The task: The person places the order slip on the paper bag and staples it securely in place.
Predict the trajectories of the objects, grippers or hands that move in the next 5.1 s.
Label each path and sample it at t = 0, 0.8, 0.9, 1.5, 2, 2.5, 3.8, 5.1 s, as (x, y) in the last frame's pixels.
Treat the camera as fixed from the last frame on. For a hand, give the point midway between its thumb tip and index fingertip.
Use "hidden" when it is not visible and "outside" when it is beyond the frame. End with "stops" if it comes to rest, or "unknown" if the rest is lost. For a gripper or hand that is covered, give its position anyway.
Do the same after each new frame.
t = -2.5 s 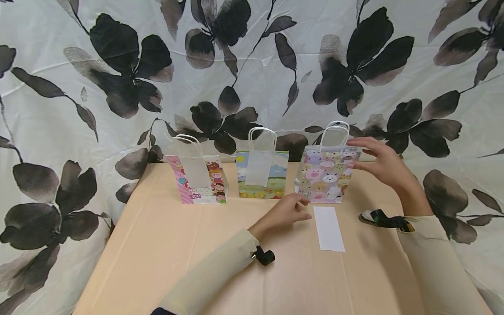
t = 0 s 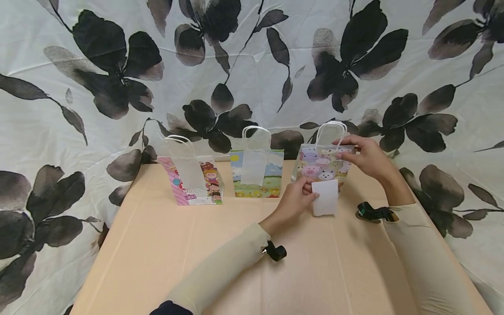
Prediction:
white paper order slip: (324, 198) (326, 179) (326, 178) (325, 172) stops
left hand: (316, 191) (320, 168) (320, 168) (319, 163) (317, 157) (318, 151) (319, 154) (320, 156)
right hand: (335, 150) (332, 152) (332, 152) (332, 152) (334, 154) (334, 154) (334, 157) (356, 193)

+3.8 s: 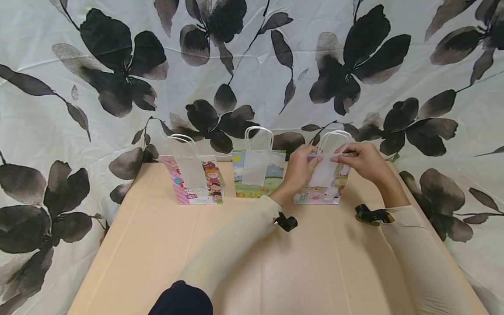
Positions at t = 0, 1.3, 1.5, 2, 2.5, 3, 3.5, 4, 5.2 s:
small white and black stapler: (366, 218) (366, 218) (366, 218) (369, 217) (369, 216) (369, 214) (370, 193) (371, 165) (341, 139)
right hand: (336, 159) (357, 195) (361, 205) (368, 221) (369, 222) (370, 218) (372, 196) (374, 164) (339, 130)

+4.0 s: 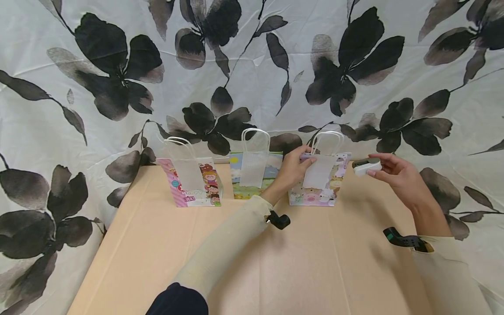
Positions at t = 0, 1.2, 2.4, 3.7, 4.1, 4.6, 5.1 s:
small white and black stapler: (366, 165) (336, 140) (328, 149) (326, 150) (328, 145) (326, 147) (324, 148)
right hand: (370, 164) (335, 131) (327, 141) (328, 143) (332, 139) (328, 141) (327, 142)

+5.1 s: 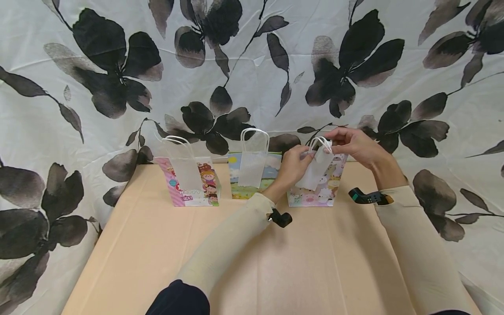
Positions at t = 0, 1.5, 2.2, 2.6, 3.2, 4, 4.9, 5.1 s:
right hand: (326, 143) (320, 155) (322, 155) (322, 157) (322, 159) (320, 158) stops

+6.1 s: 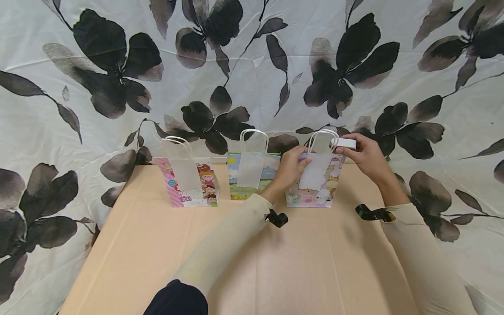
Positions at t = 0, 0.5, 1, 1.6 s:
small white and black stapler: (344, 144) (365, 151) (360, 184) (347, 213)
right hand: (339, 145) (363, 152) (360, 184) (346, 215)

